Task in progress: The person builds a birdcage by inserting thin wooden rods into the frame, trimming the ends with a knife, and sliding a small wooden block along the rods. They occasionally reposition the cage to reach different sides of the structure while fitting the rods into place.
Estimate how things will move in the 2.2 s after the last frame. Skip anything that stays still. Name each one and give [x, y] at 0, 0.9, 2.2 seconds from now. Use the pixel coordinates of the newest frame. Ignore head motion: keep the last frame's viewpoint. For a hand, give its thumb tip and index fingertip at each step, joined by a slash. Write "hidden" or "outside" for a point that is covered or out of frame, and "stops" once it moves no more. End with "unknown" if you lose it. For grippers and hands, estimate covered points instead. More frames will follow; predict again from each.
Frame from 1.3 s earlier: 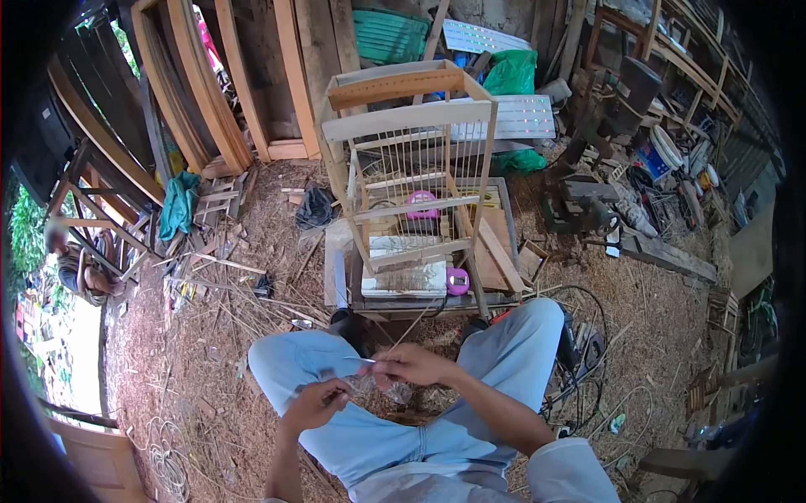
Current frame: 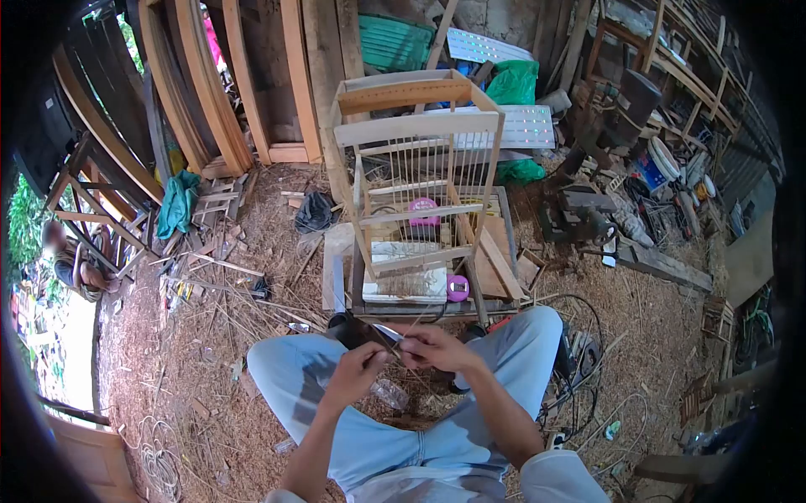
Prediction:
knife with dark handle: [403, 338] [489, 305] [417, 314]
thin wooden rod: [394, 353] [408, 340] [395, 331]
left hand: [382, 350]/[382, 353] [338, 373]/[341, 379] [364, 332]/[358, 314]
right hand: [407, 337]/[390, 333] [485, 283]/[473, 290] [434, 322]/[434, 319]

